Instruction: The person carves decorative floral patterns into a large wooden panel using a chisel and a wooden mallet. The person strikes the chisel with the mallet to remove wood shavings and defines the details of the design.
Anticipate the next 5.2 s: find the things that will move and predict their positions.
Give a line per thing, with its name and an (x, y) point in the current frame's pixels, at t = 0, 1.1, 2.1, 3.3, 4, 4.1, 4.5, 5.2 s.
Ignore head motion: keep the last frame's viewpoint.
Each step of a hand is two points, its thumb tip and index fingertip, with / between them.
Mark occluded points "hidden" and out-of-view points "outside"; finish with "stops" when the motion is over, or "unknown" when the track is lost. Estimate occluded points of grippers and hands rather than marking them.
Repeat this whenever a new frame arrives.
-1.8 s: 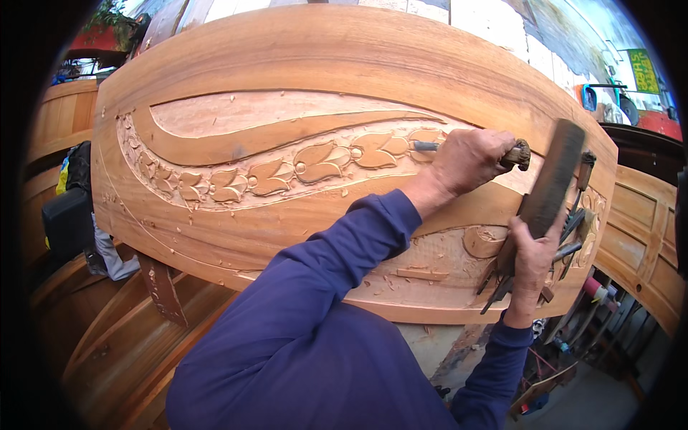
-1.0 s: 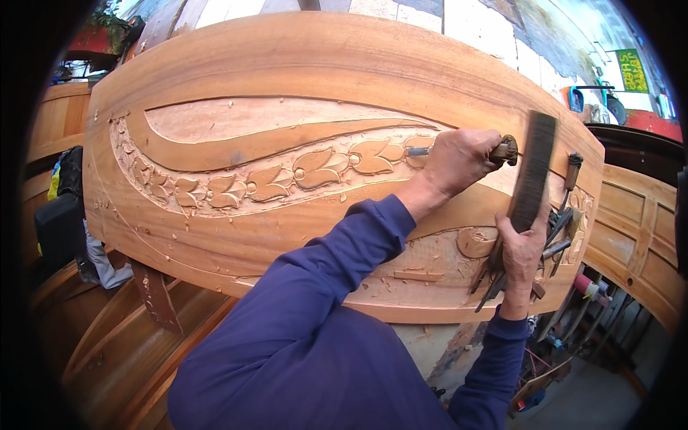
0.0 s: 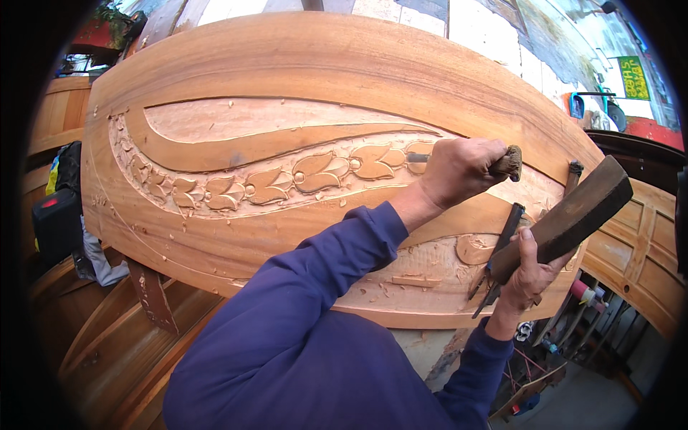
dark wooden block mallet: (564, 220) (492, 239) (487, 234) (304, 126) (549, 242) (529, 242) (533, 204) (444, 13)
chisel with worn wooden handle: (464, 160) (327, 171) (354, 151) (374, 139) (367, 131) (384, 109) (403, 101) (406, 100)
left hand: (508, 169)/(493, 161) (322, 156)/(311, 150) (359, 142)/(340, 134) (391, 133)/(363, 116) (379, 85)/(385, 97) (390, 61)/(396, 72) (416, 52)/(415, 69) (433, 67)/(423, 70)
right hand: (528, 233)/(562, 217) (459, 258)/(502, 236) (454, 259)/(496, 229) (396, 114)/(285, 113) (503, 270)/(549, 248) (489, 268)/(534, 248) (484, 239)/(532, 209) (494, 65)/(464, 9)

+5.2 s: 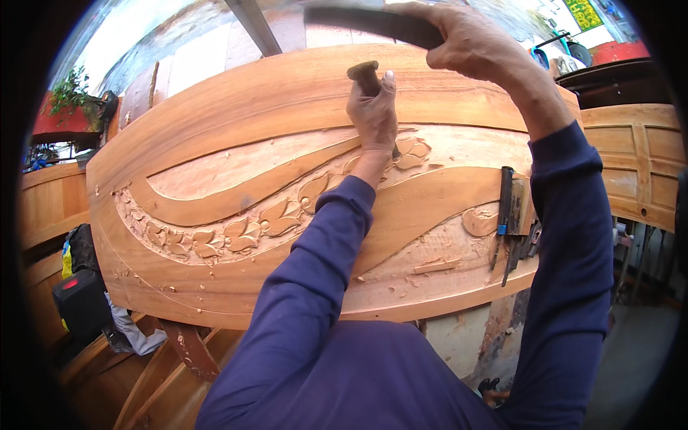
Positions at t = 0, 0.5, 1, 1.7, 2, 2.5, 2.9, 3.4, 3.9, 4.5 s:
dark wooden block mallet: (382, 24) (392, 60) (523, 182) (504, 283) (503, 286) (462, 322) (492, 306) (513, 281) (518, 331) (512, 338)
chisel with worn wooden handle: (377, 109) (379, 106) (434, 192) (420, 200) (418, 201) (416, 197) (421, 189) (377, 137) (480, 221) (485, 217)
left hand: (391, 73)/(384, 78) (396, 82)/(386, 69) (449, 201)/(445, 181) (431, 224)/(434, 220) (427, 223)/(440, 224) (443, 221)/(426, 215) (449, 207)/(434, 202) (429, 119)/(399, 102) (490, 184)/(485, 159) (503, 167)/(493, 145)
right hand: (438, 52)/(397, 14) (455, 73)/(403, 36) (503, 207)/(528, 168) (461, 308)/(481, 298) (465, 289)/(480, 282) (465, 266)/(496, 267) (462, 249)/(496, 239) (458, 300)/(481, 289) (480, 339)/(498, 329) (479, 346)/(494, 338)

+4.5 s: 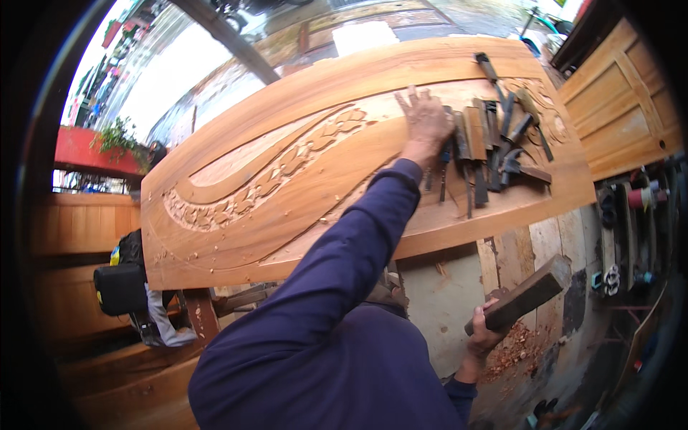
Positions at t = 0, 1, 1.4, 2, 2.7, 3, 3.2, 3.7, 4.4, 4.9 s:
dark wooden block mallet: (521, 297) (498, 242) (496, 231) (495, 184) (504, 126) (492, 100) (455, 94) (426, 70) (481, 45) (405, 56)
black-handled chisel with blue collar: (445, 154) (448, 133) (406, 120) (388, 122) (372, 107) (366, 99) (360, 95) (362, 80) (337, 66) (345, 70)
left hand: (450, 117)/(436, 103) (477, 92)/(462, 86) (462, 118)/(451, 95) (423, 132)/(413, 120) (410, 108)/(401, 103) (404, 99)/(397, 98) (401, 94)/(391, 89) (402, 83)/(401, 89) (384, 60)/(383, 70) (386, 65)/(382, 73)
right hand: (480, 310)/(500, 300) (447, 268)/(475, 253) (448, 257)/(468, 246) (445, 221)/(472, 201) (465, 170)/(486, 146) (469, 145)/(494, 119) (457, 128)/(470, 104) (446, 110)/(436, 59) (464, 59)/(473, 41) (431, 90)/(418, 45)

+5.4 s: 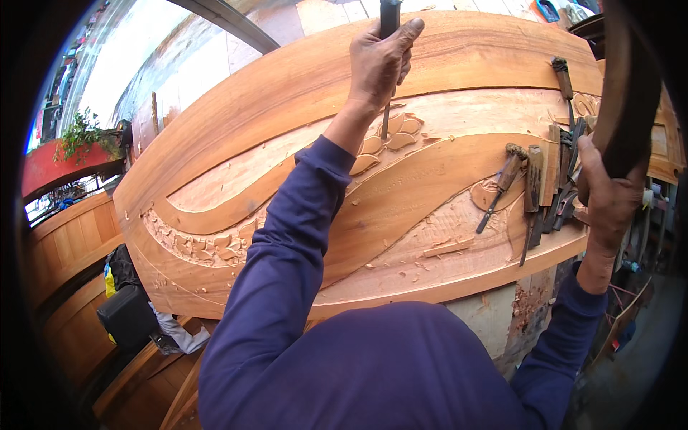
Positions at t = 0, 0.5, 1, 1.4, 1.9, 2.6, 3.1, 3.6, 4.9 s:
dark wooden block mallet: (623, 97) (508, 26) (572, 50) hidden (615, 33) (522, 183) (482, 238) (486, 237) (383, 179)
black-handled chisel with blue collar: (388, 64) (405, 81) (377, 73) (372, 69) (373, 73) (265, 140) (310, 181) (330, 157) (356, 157)
left hand: (427, 28)/(417, 44) (448, 55)/(434, 68) (394, 25)/(385, 49) (406, 27)/(396, 48) (397, 29)/(391, 50) (219, 115)/(259, 115) (322, 180)/(296, 171) (347, 154)/(321, 145) (376, 140)/(352, 131)
right hand: (589, 141)/(609, 118) (530, 90)/(504, 15) (555, 123)/(582, 63) unknown

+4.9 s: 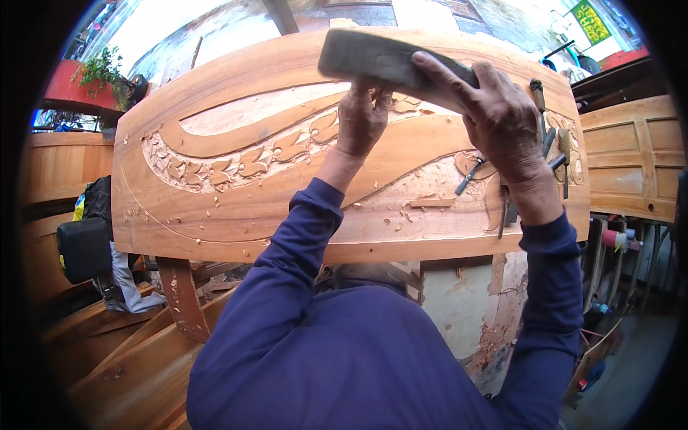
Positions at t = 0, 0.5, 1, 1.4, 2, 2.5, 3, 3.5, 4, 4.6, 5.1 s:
dark wooden block mallet: (400, 68) (481, 59) (539, 36) (382, 42) (478, 14) outside (447, 7) outside (413, 33) (440, 212) (426, 170)
black-handled chisel with blue collar: (371, 92) (339, 76) (352, 83) (350, 84) (349, 86) (361, 63) (366, 48) (361, 49) (340, 69) (369, 93) (371, 102)
left hand: (388, 86)/(374, 70) (323, 48)/(333, 63) (347, 64)/(356, 84) (377, 64)/(373, 69) (355, 65)/(358, 86) (382, 54)/(380, 75) (378, 30)/(376, 50) (381, 36)/(372, 56) (354, 60)/(355, 83) (355, 64)/(357, 70) (358, 68)/(359, 80)
right hand: (466, 88)/(431, 59) (502, 122)/(506, 62) (508, 84)/(540, 36) (443, 43)/(406, 5) (492, 53)/outside (442, 26)/outside (481, 50)/outside outside (466, 77)/(439, 21) (422, 247)/(445, 221) (411, 208)/(447, 172)

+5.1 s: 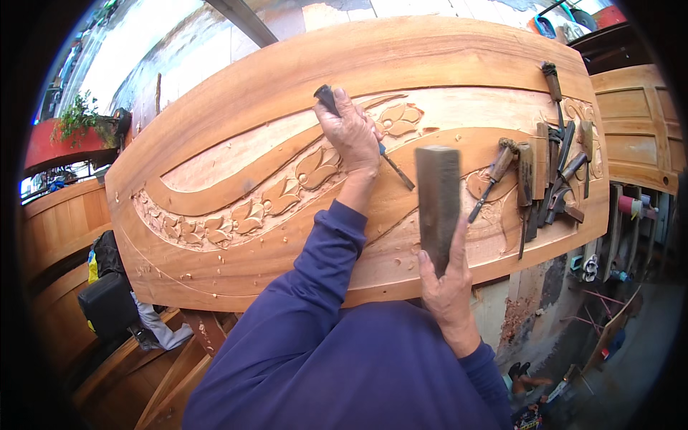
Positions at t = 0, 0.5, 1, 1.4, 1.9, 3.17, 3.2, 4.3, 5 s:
dark wooden block mallet: (439, 210) (456, 222) (458, 244) (442, 230) (449, 240) (458, 237) (459, 237) (458, 253) (454, 261)
black-handled chisel with blue collar: (363, 135) (366, 129) (355, 131) (325, 164) (498, 180) (511, 184) stops
left hand: (339, 86)/(344, 98) (330, 89)/(343, 92) (303, 111)/(312, 110) (265, 154)/(262, 155) (508, 128)/(489, 94) (427, 214)/(430, 189) (407, 222)/(410, 199) (310, 240)/(306, 213) (299, 238)/(296, 212)
right hand: (424, 252)/(463, 213) (438, 256)/(483, 219) (453, 283)/(477, 250) (454, 276)/(473, 252) (462, 279)/(483, 259) (462, 277)/(492, 252) (462, 277)/(492, 252) (475, 267)/(506, 241) (552, 207)/(555, 201)

